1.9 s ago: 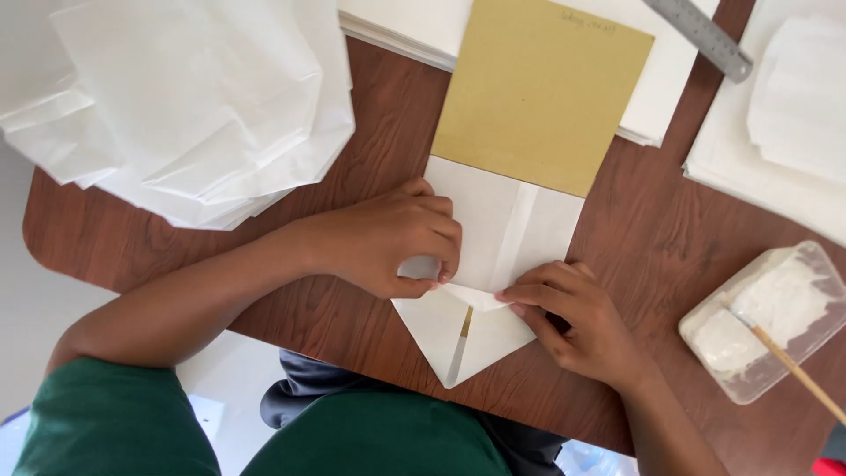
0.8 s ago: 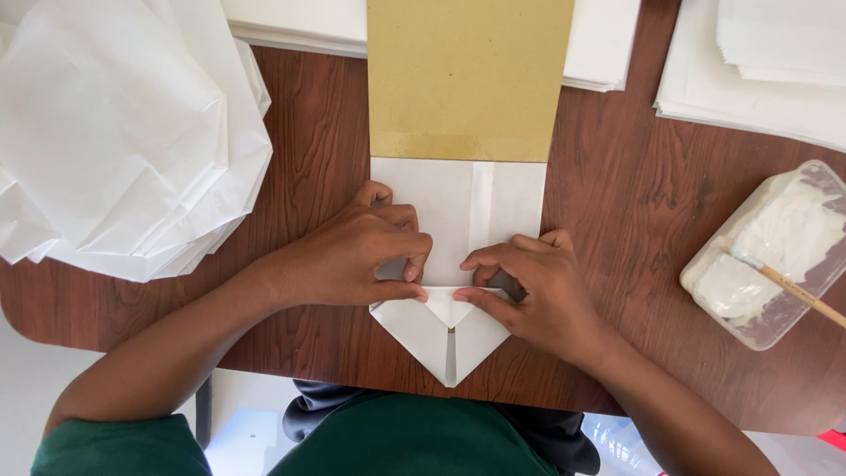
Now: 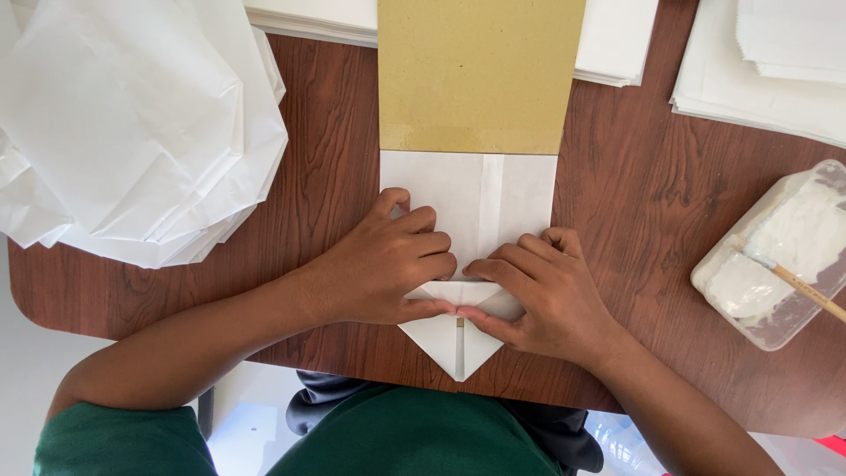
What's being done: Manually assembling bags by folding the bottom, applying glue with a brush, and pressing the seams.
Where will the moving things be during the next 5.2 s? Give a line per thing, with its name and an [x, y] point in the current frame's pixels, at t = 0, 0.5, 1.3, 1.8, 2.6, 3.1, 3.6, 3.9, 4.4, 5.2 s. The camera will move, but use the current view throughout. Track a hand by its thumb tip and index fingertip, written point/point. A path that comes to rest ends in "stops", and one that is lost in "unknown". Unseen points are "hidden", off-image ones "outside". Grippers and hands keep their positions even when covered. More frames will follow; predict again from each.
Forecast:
left hand: [451, 301]/[438, 281] [436, 281]/[418, 282] [443, 280]/[431, 285] [435, 282]/[417, 286] [439, 298]/[428, 289] [433, 300]/[431, 290] [433, 310]/[436, 292] [428, 308]/[431, 292] [434, 351]/[442, 292] [432, 331]/[437, 345]
right hand: [464, 302]/[467, 274] [492, 284]/[474, 281] [472, 280]/[474, 279] [490, 283]/[468, 281] [475, 320]/[481, 328] [465, 329]/[467, 288] [451, 396]/[447, 342] [449, 392]/[463, 373] [457, 391]/[458, 382] [495, 353]/[519, 361]

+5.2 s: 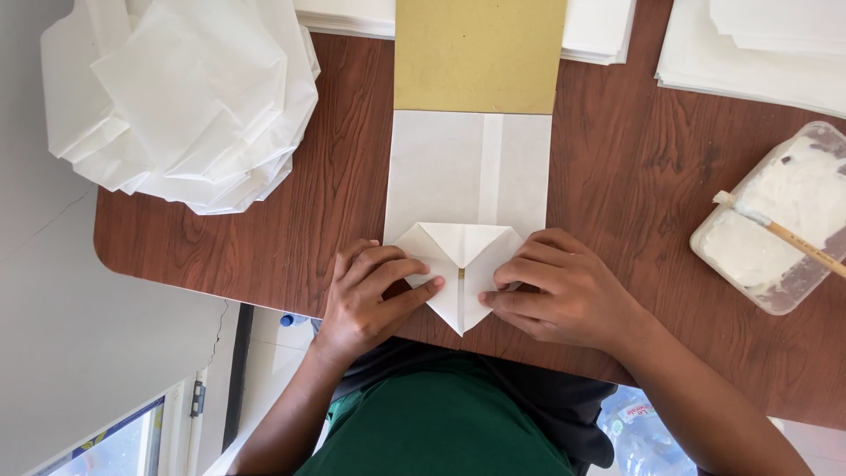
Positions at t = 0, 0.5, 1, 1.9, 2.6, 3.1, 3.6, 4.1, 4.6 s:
left hand: [428, 275]/[433, 288] [412, 287]/[420, 296] [433, 296]/[440, 296] [450, 273]/[438, 272] [448, 251]/[437, 261] [443, 251]/[435, 229] stops
right hand: [484, 294]/[507, 304] [500, 289]/[507, 295] [500, 307]/[505, 303] [469, 275]/[483, 281] [467, 255]/[476, 262] [471, 255]/[502, 266] [490, 277]/[496, 248] [457, 277]/[486, 238] [462, 253]/[484, 234]

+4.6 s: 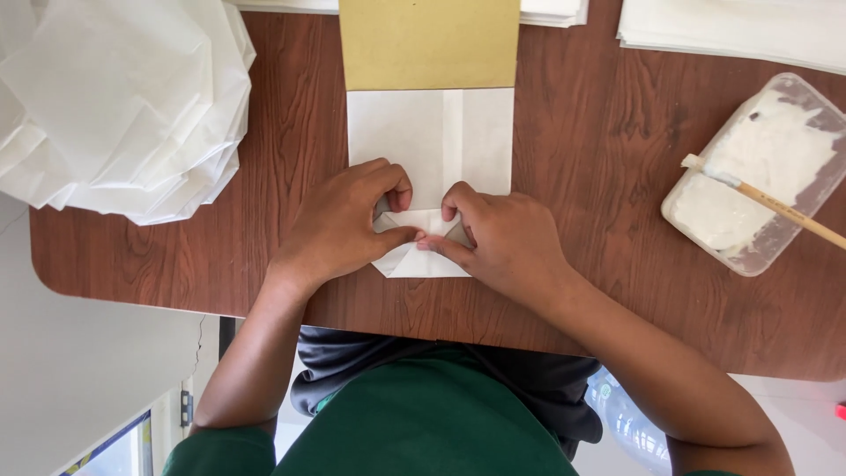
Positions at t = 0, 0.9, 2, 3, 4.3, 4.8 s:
white paper bag with yellow cardboard insert: [431, 148] [430, 148] [428, 150] [430, 158] [423, 29] [411, 45]
left hand: [416, 235]/[402, 213] [419, 235]/[402, 211] [414, 235]/[404, 214] [398, 218]/[360, 167] [353, 49]/outside [429, 199]/[447, 106]
right hand: [433, 242]/[454, 220] [440, 258]/[455, 221] [458, 268]/[459, 231] [465, 281]/[473, 269] [448, 332]/[525, 268] [732, 340]/[762, 329]

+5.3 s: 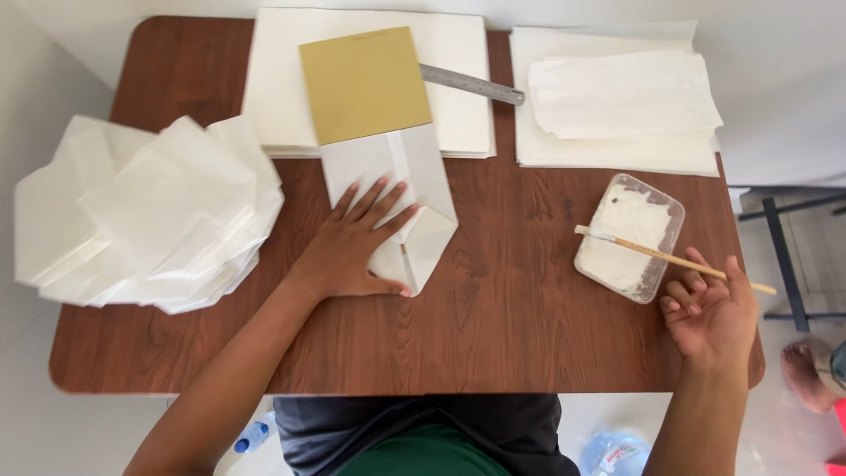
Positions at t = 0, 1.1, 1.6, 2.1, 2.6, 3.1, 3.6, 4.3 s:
wooden-handled glue brush: [674, 259] [754, 349] [771, 298] [633, 259] [508, 279] [526, 280] [523, 279] [518, 287]
left hand: [411, 295]/[416, 205] [403, 249]/[396, 201] [384, 226]/[402, 217] [406, 219]/[401, 217] [400, 225]/[394, 195] [403, 231]/[397, 198] [401, 231]/[396, 198] [387, 212]/[396, 196]
right hand: [730, 256]/[691, 254] [830, 338]/[788, 328] outside/[812, 284] [679, 233]/[641, 239] [516, 257]/[507, 256] [506, 253]/[499, 262] [493, 257]/[490, 261] [469, 268]/[458, 272]

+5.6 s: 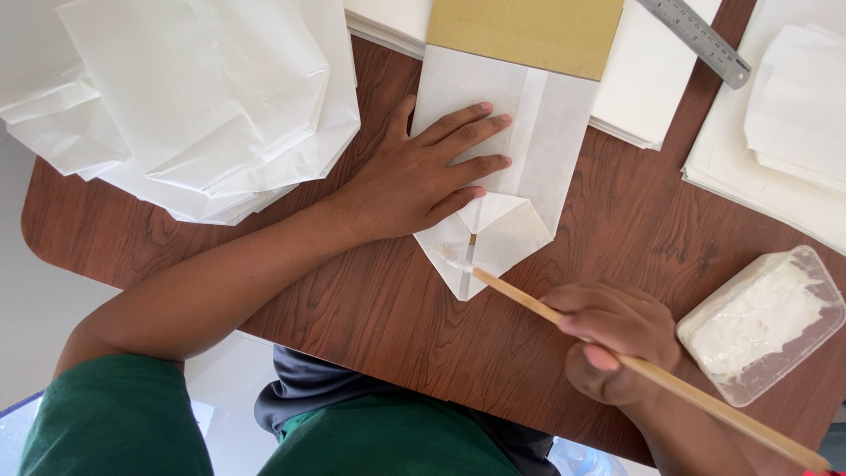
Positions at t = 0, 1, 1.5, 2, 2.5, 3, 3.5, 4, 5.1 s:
wooden-handled glue brush: [621, 358] [562, 386] [662, 356] [620, 408] [642, 402] [614, 382] [608, 384] [610, 385] outside
left hand: [483, 191]/[502, 163] [483, 220]/[500, 164] [482, 220]/[501, 163] [483, 220]/[502, 163] [483, 219]/[501, 164] [480, 219]/[502, 163] [483, 219]/[502, 162] [483, 220]/[502, 163] [493, 177]/[509, 161]
right hand: [598, 356]/[575, 325] [562, 440]/[570, 402] [648, 342]/[616, 326] [637, 438]/[605, 403] [643, 413]/[625, 389] [600, 389]/[582, 358] [608, 403]/[587, 373] [604, 403]/[583, 368] outside

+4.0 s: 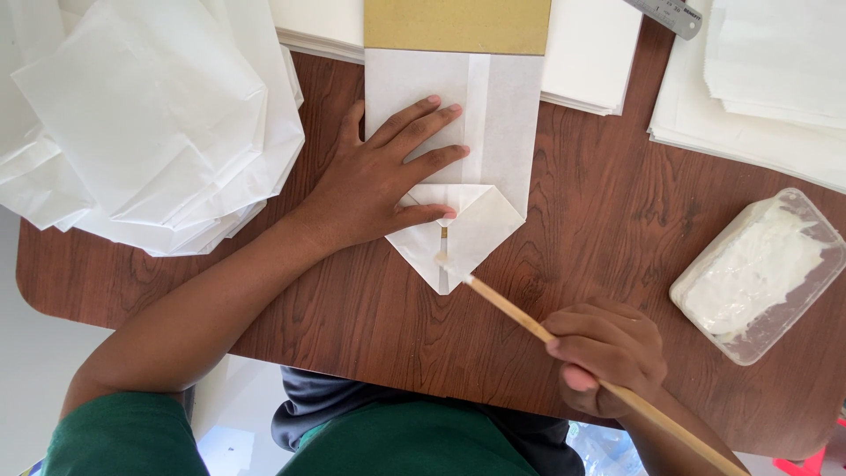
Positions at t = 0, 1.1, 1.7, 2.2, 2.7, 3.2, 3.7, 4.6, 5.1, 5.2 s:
wooden-handled glue brush: [584, 361] outside outside outside [642, 368] [593, 375] [571, 391] [593, 368] [601, 375] [603, 359]
left hand: [450, 213]/[459, 154] [449, 169]/[463, 150] [418, 138]/[416, 131] [440, 218]/[450, 118] [457, 234]/[458, 124] stops
right hand: [576, 380]/[559, 348] outside outside outside [682, 406]/[657, 365] [609, 423]/[597, 379] [590, 430]/[573, 381] [611, 400]/[592, 361] [622, 406]/[592, 367] [621, 395]/[593, 352]

